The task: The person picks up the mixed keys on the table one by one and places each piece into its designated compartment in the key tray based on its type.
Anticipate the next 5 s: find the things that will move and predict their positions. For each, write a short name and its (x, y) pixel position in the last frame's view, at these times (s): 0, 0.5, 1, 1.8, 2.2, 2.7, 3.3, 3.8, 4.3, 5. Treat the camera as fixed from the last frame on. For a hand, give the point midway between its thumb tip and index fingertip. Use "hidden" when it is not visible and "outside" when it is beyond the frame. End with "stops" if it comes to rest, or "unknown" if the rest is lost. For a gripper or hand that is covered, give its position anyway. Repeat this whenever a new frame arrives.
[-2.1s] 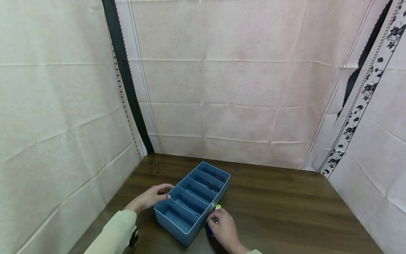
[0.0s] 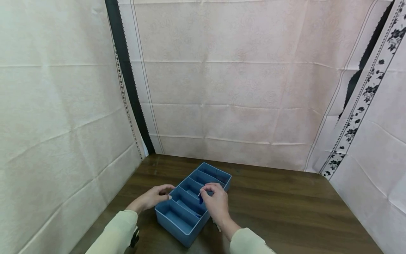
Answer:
key with blue tag: (200, 198) (193, 200) (187, 198) (191, 210) stops
right hand: (199, 190) (191, 189) (185, 189) (188, 187) (192, 186) (204, 182) (218, 183) (224, 190) (224, 202) (218, 216)

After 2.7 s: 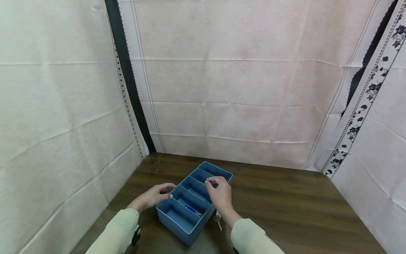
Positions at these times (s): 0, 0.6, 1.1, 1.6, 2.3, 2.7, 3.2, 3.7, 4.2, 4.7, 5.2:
key with yellow tag: (218, 218) (218, 218) (218, 218) (218, 218) (218, 218) (220, 215) (220, 215) (223, 215) (228, 209) (231, 202) (228, 198)
right hand: (205, 181) (219, 182) (225, 189) (225, 201) (219, 215) (219, 217) (219, 218) (221, 212) (228, 199) (229, 192) (227, 188)

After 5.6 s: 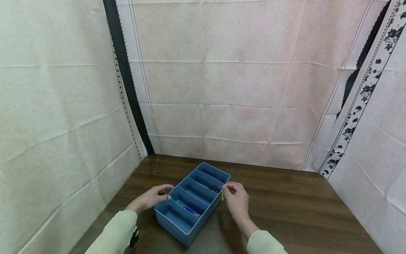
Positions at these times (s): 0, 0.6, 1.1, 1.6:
key with yellow tag: (223, 195) (212, 197) (197, 201) (185, 203)
right hand: (222, 186) (210, 188) (195, 190) (182, 194)

